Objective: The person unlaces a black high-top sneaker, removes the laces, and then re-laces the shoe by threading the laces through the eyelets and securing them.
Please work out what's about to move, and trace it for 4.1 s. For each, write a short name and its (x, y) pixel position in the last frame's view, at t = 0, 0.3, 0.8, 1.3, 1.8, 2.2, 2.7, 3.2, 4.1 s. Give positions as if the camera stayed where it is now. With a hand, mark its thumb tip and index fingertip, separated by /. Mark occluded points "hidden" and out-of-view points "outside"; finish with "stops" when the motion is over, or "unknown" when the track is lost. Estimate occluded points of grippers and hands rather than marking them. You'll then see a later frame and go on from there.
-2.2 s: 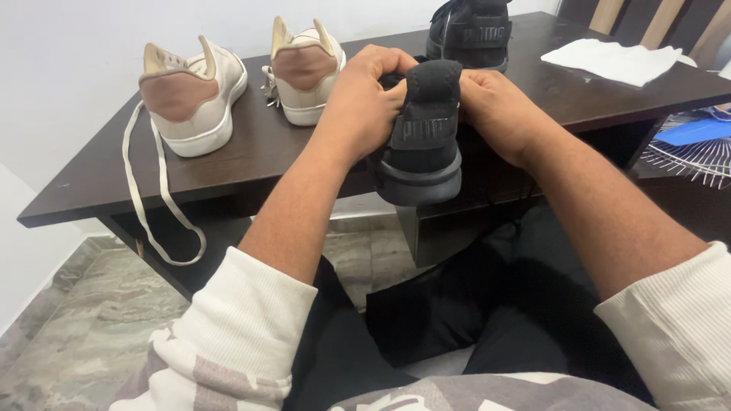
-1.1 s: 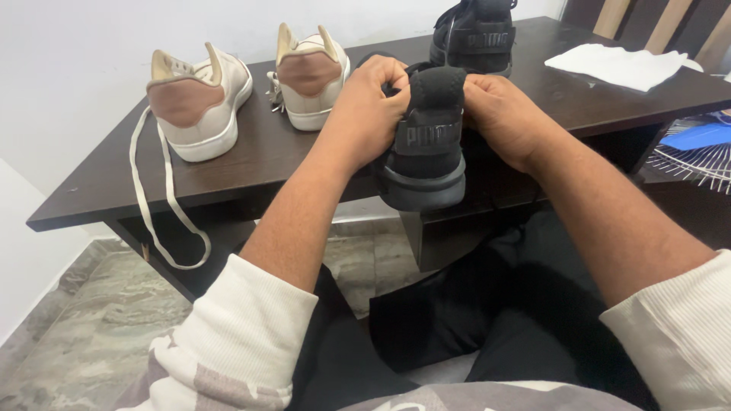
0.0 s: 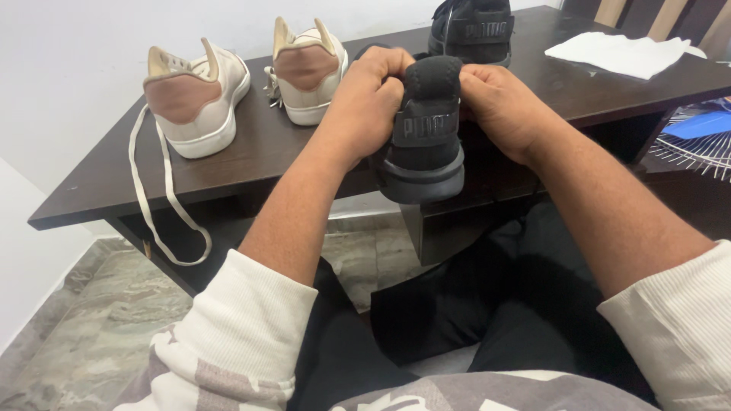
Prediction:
black shoelace: hidden hidden hidden hidden (418, 56) (416, 46) (403, 60) (399, 66) (387, 55)
left hand: (393, 87)/(415, 83) (397, 83)/(424, 73) (394, 85)/(417, 82) (399, 91)/(428, 87) (397, 95)/(423, 84) (392, 84)/(419, 40) (386, 81)/(400, 69) (385, 81)/(390, 70) (386, 86)/(399, 48)
right hand: (440, 69)/(427, 101) (440, 70)/(426, 99) (442, 71)/(427, 101) (445, 73)/(429, 102) (444, 74)/(431, 104) (440, 74)/(429, 106) (434, 74)/(427, 105) (436, 75)/(431, 107) (446, 84)/(438, 103)

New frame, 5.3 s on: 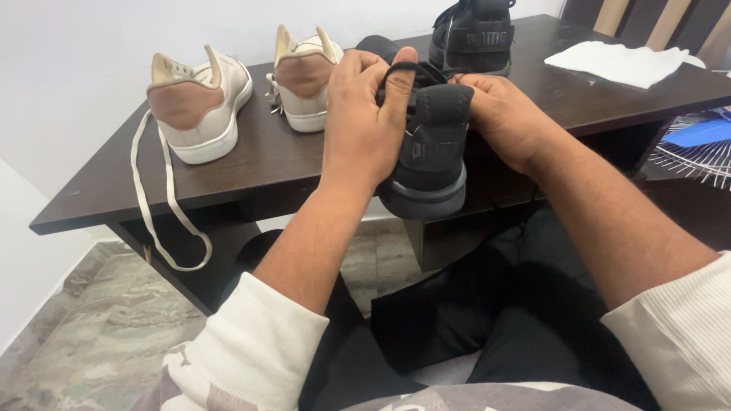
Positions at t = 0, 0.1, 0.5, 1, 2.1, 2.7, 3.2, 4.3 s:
black Puma sneaker: (429, 140) (430, 141) (429, 140) (426, 132) (417, 128) (418, 128) (417, 127) (424, 133)
black shoelace: (399, 67) (399, 72) (398, 86) (362, 79) (209, 74) (193, 148) (224, 198) (224, 198)
left hand: (415, 61)/(397, 91) (415, 63)/(395, 99) (426, 78)/(388, 99) (363, 64)/(341, 42) (71, 57)/(68, 69) (44, 139)/(68, 155) (167, 22)/(175, 54) (370, 78)/(360, 73)

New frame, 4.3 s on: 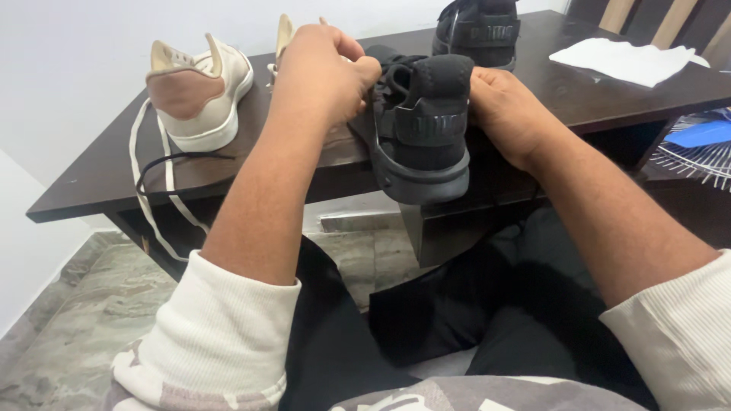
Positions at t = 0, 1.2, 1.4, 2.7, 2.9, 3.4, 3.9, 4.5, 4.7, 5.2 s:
black shoelace: (188, 156) (188, 156) (188, 156) (228, 176) (228, 178) (237, 176) (241, 177) (236, 183) stops
left hand: (368, 69)/(358, 65) (361, 86)/(363, 70) (353, 77)/(341, 63) (357, 82)/(369, 72) (356, 80)/(366, 73) (362, 76)/(364, 69) (359, 74)/(362, 73) stops
right hand: (443, 69)/(436, 104) (381, 10)/(386, 29) (368, 50)/(373, 52) (390, 49)/(383, 68) (390, 41)/(387, 51) (380, 64)/(380, 65) (412, 53)/(407, 66) (398, 42)/(420, 52) (365, 28)/(385, 37) (382, 70)/(380, 70)

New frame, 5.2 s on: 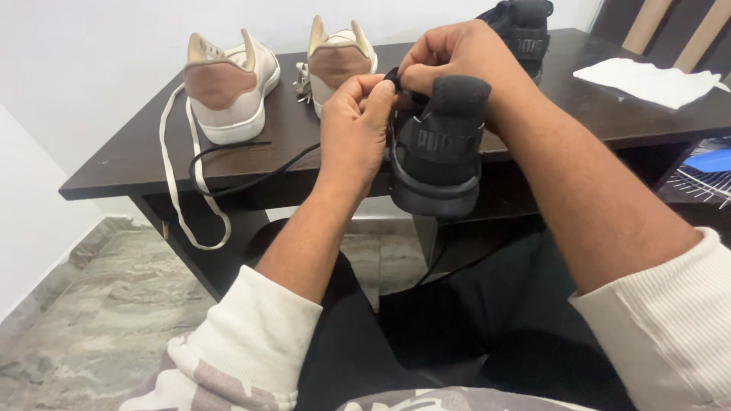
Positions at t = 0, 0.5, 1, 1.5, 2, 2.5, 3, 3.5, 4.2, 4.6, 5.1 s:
black shoelace: (260, 179) (262, 176) (270, 168) (274, 179) (281, 173) (286, 166) (286, 163) (288, 162) (290, 158) (496, 104) (507, 80)
right hand: (413, 78)/(411, 78) (425, 61)/(418, 78) (434, 52)/(421, 73) (449, 53)/(442, 70) (513, 44)/(485, 75) (470, 67)/(466, 87) (466, 96)/(464, 95) (473, 81)/(472, 94) (481, 103)/(482, 108) (503, 85)/(493, 90) (543, 80)/(525, 78)

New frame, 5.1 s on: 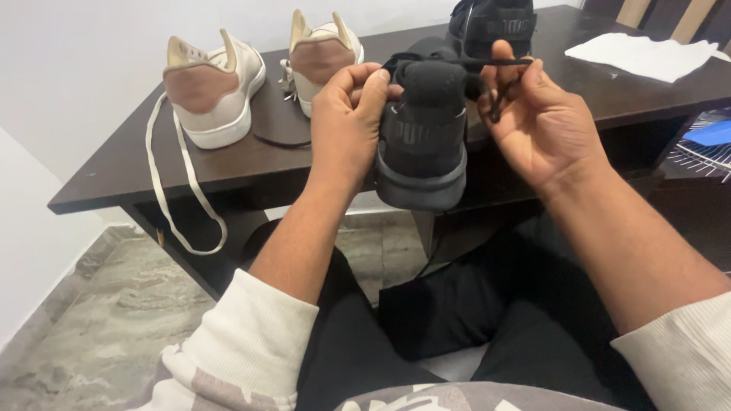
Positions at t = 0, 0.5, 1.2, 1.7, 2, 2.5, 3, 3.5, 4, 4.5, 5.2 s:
black shoelace: (497, 63) (470, 83) (490, 99) (503, 80) (476, 95) (475, 120) (501, 101) (518, 84) (478, 125) (473, 115) (481, 104)
left hand: (382, 74)/(387, 70) (384, 74)/(389, 73) (386, 75)/(389, 74) (386, 75)/(388, 72) (387, 75)/(390, 72) (386, 74)/(389, 72) (387, 75)/(391, 72) (386, 75)/(391, 72) (389, 76)/(395, 69) (383, 77)/(389, 55) (380, 76)/(384, 55)
right hand: (535, 60)/(517, 59) (479, 75)/(473, 91) (496, 65)/(487, 81) (559, 58)/(540, 76) (496, 71)/(487, 84) (468, 101)/(469, 107) (515, 75)/(497, 88) (575, 66)/(549, 74) (524, 64)/(515, 93) (466, 106)/(467, 103) (624, 53)/(613, 57)

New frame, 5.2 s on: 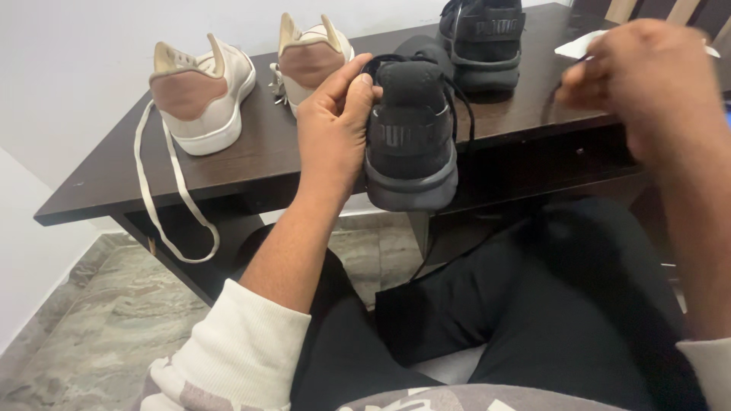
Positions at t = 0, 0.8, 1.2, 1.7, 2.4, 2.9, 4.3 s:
black Puma sneaker: (411, 128) (418, 127) (422, 128) (428, 132) (429, 131) (427, 131) (435, 128)
black shoelace: (466, 105) (436, 257) (436, 257) (436, 257) (465, 79) (443, 65) hidden
left hand: (366, 80)/(370, 58) (371, 79)/(375, 57) (389, 77)/(392, 56) unknown
right hand: (607, 51)/(597, 55) (440, 75)/(454, 99) (472, 77)/(466, 112) (477, 77)/(455, 112) (485, 97)/(469, 131) (481, 97)/(464, 127) (446, 81)/(437, 82)

